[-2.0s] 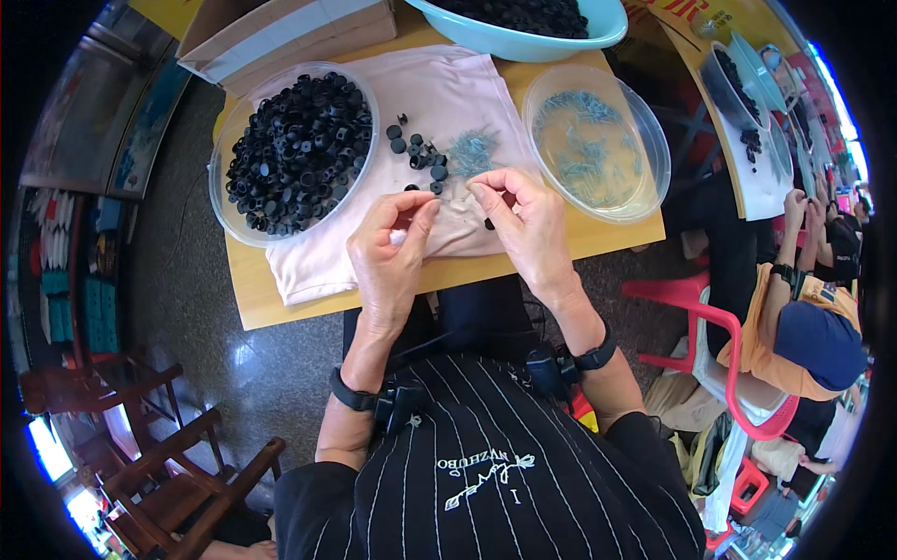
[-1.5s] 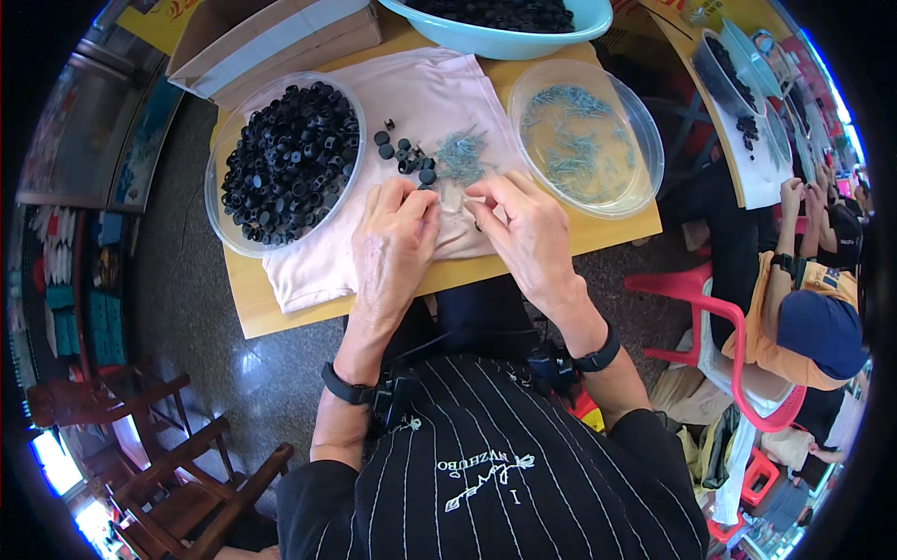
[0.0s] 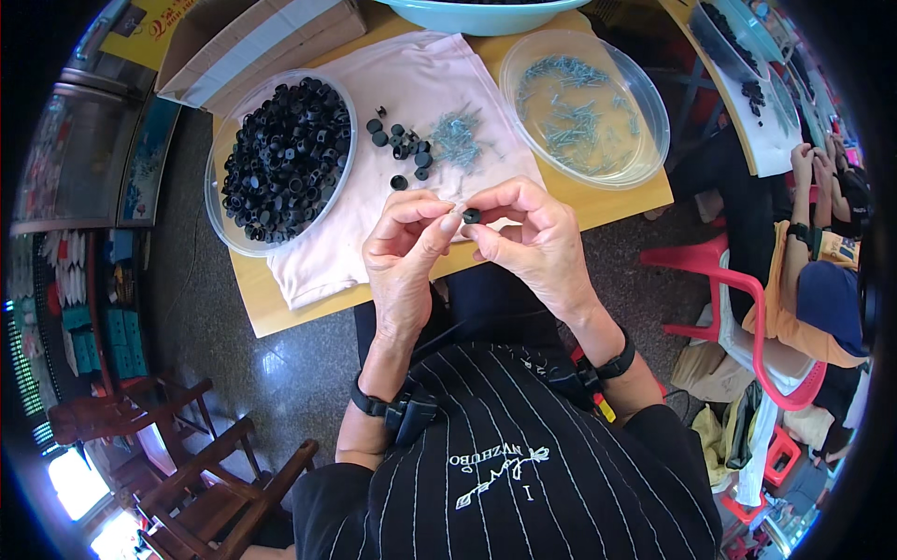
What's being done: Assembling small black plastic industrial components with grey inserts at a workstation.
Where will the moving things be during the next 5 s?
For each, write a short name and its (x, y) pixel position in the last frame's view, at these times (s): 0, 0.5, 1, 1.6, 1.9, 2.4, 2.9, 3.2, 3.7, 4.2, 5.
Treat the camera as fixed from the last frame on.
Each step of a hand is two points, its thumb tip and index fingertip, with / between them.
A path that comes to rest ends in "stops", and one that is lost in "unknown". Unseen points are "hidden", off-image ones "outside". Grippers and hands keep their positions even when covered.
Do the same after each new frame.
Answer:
black plastic insert: (472, 216) (463, 218) (471, 219) (488, 204) (494, 211) (501, 224) (501, 216) (486, 220) (470, 227) (463, 227) (469, 223)
black plastic cap: hidden hidden (422, 198) (426, 202) (460, 220) (467, 235) (467, 230) (455, 227) (455, 229) (456, 229) (466, 229)
small metal nail: (461, 211) (459, 216) (457, 220) (474, 209) (483, 216) (487, 227) (490, 223) (473, 225) hidden hidden hidden
left hand: (453, 224)/(443, 209) (450, 227)/(447, 215) (434, 228)/(425, 202) (423, 217)/(414, 196) (459, 239)/(449, 211) (464, 253)/(454, 223) (461, 249)/(453, 218) (452, 245)/(442, 216) (450, 248)/(440, 220) (449, 247)/(445, 224) (460, 247)/(452, 226)
right hand: (474, 232)/(475, 206) (475, 231)/(466, 205) (484, 229)/(471, 204) (507, 209)/(490, 190) (516, 217)/(495, 198) (516, 236)/(504, 208) (525, 219)/(500, 201) (498, 230)/(491, 208) (478, 240)/(481, 214) (481, 241)/(476, 214) (479, 245)/(474, 207)

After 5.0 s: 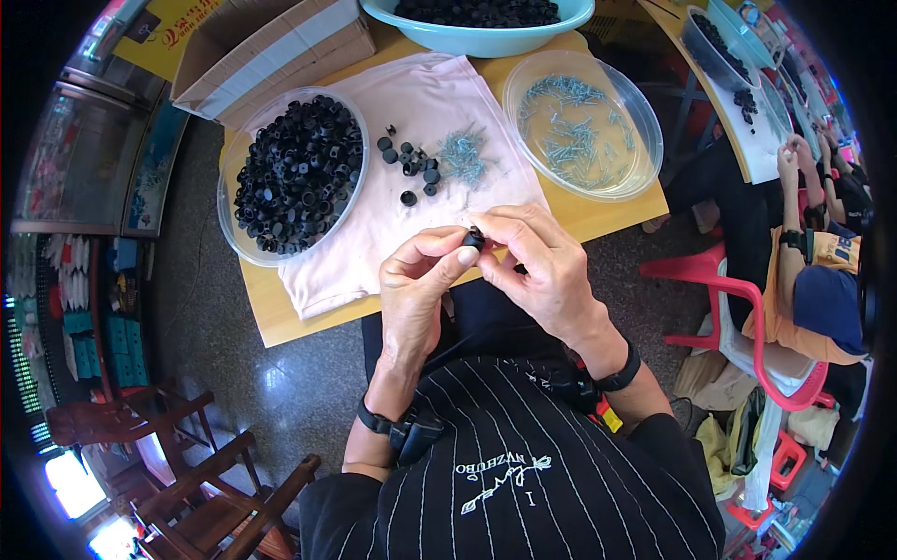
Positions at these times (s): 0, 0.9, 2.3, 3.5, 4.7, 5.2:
black plastic insert: (475, 235) outside hidden hidden hidden hidden
black plastic cap: (472, 241) outside hidden hidden hidden hidden
black plastic insert: (430, 189) (430, 189) (491, 221) (483, 233) (508, 201) (490, 225)
black plastic cap: (408, 199) (408, 199) (408, 199) (408, 199) (439, 218) (457, 238)
small metal nail: hidden hidden hidden (475, 232) (501, 204) (476, 235)
left hand: (466, 258)/(458, 238) (421, 211)/(412, 188) (461, 214)/(457, 208) (470, 242)/(464, 239) (442, 232)/(432, 207) (462, 257)/(451, 224)
right hand: (485, 257)/(480, 220) (519, 13)/outside (499, 231)/(495, 213) (495, 238)/(480, 220) (527, 206)/(505, 191) (503, 239)/(491, 215)

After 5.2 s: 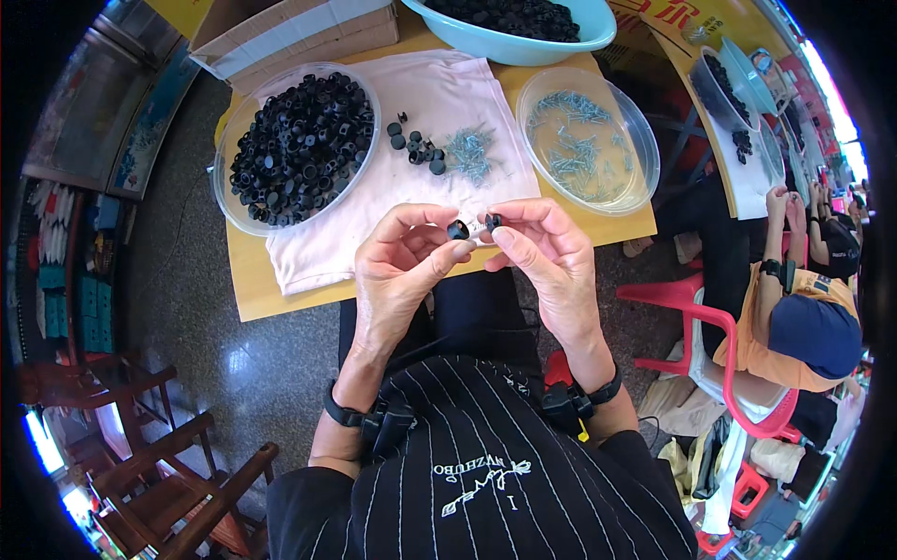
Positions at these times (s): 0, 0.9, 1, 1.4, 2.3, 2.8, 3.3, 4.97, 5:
black plastic insert: (492, 221) (484, 227) (480, 227) (477, 231) (471, 227) (471, 227) (480, 223) hidden hidden
black plastic cap: (458, 230) (459, 228) (458, 228) (467, 231) (465, 229) (468, 231) (475, 222) hidden hidden
left hand: (460, 249)/(452, 216) (447, 244)/(446, 214) (447, 243)/(443, 215) (454, 250)/(453, 224) (455, 249)/(454, 235) (461, 250)/(457, 235) (469, 242)/(464, 224) (423, 206)/(413, 196) (424, 207)/(413, 194)
right hand: (505, 235)/(494, 211) (492, 245)/(493, 213) (487, 247)/(490, 213) (486, 249)/(487, 216) (484, 234)/(477, 216) (477, 250)/(480, 214) (485, 237)/(485, 210) (447, 149)/(449, 149) (449, 155)/(450, 155)

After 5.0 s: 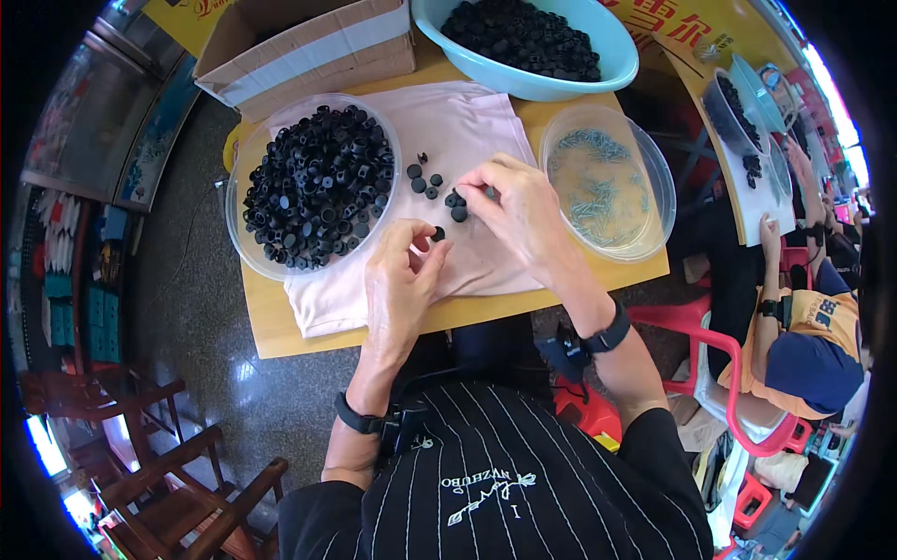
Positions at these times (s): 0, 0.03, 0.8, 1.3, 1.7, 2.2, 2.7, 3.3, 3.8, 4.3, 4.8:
black plastic insert: (453, 200) (452, 200) (434, 250) (408, 262) (467, 291) (492, 302) (493, 299) (489, 287) stops
small metal nail: hidden hidden hidden hidden (487, 278) (504, 293) (499, 292) (498, 281) (496, 282) (494, 277) hidden
left hand: (443, 249)/(433, 239) (444, 250)/(433, 238) (439, 263)/(430, 239) (412, 275)/(411, 244) (460, 301)/(468, 267) (479, 312)/(487, 281) (479, 309)/(487, 280) (477, 296)/(485, 270) (474, 294)/(483, 272) (481, 297)/(481, 264) (473, 293)/(470, 268)
right hand: (469, 194)/(470, 193) (470, 201)/(472, 200) (456, 187)/(454, 187) (475, 190)/(471, 181) (510, 270)/(497, 252) (519, 295)/(514, 283) (516, 293)/(512, 278) (518, 281)/(510, 265) (516, 284)/(510, 267) (505, 285)/(504, 269) (493, 298)/(493, 276)

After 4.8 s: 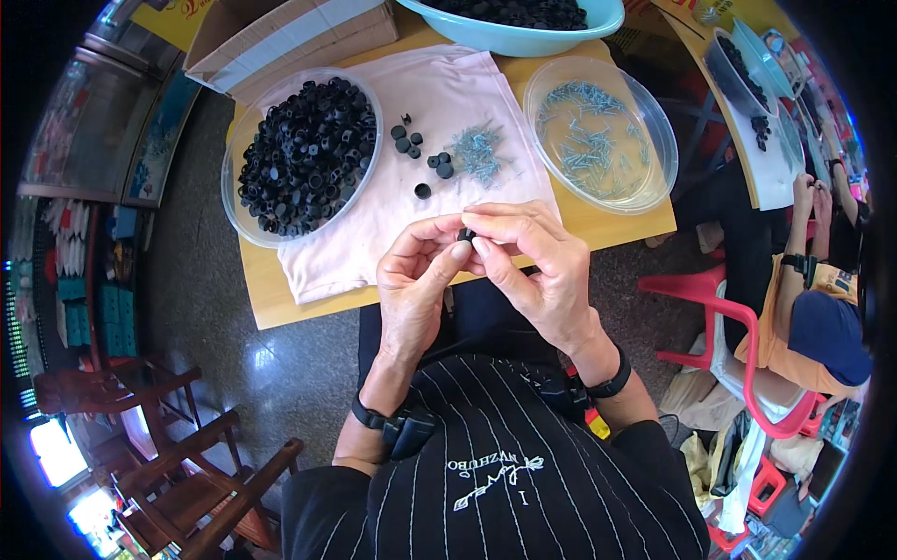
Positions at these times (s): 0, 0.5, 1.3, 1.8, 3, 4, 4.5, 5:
black plastic insert: (467, 235) (470, 222) (489, 205) (500, 214) (486, 230) (502, 236) (492, 243) (484, 240)
black plastic cap: (422, 190) (422, 190) (422, 190) (453, 215) (471, 236) (476, 243) stops
small metal nail: hidden hidden (477, 201) (486, 216) hidden (489, 240) hidden hidden
left hand: (459, 247)/(456, 222) (460, 233)/(460, 219) (427, 211)/(417, 188) (454, 230)/(446, 205) (465, 256)/(460, 224) (467, 258)/(461, 226) (465, 260)/(457, 229) (468, 259)/(466, 231)
right hand: (479, 251)/(476, 227) (483, 235)/(488, 219) (503, 216)/(495, 200) (510, 230)/(502, 206) (497, 242)/(490, 218) (508, 255)/(509, 228) (501, 259)/(503, 230) (504, 253)/(496, 230)

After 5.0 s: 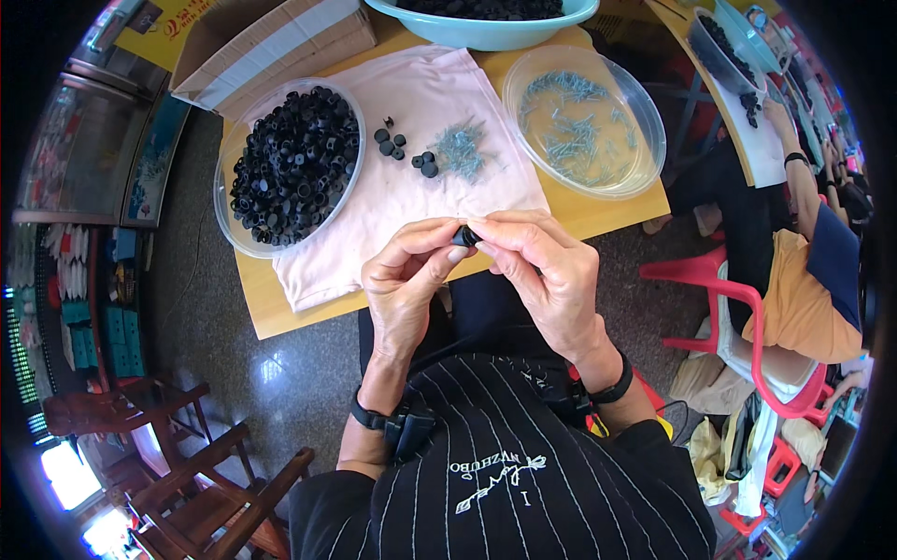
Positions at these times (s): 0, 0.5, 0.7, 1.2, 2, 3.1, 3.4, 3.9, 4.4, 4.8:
black plastic insert: (429, 169) (429, 169) (429, 169) (429, 169) (429, 169) hidden hidden hidden (467, 213) (465, 211)
left hand: (457, 256)/(453, 228) (459, 257)/(458, 234) (461, 255)/(460, 233) (468, 246)/(462, 229) (474, 247)/(468, 230) (419, 197)/(406, 171) (411, 211)/(398, 186) (434, 190)/(433, 178) (429, 191)/(431, 182) (429, 206)/(427, 200)
right hand: (491, 247)/(481, 224) (493, 242)/(483, 225) (491, 240)/(481, 223) (487, 246)/(481, 208) (489, 243)/(485, 218) (450, 140)/(448, 126) (431, 168)/(427, 156) (484, 213)/(473, 199) (478, 222)/(475, 207) (473, 223)/(469, 207)

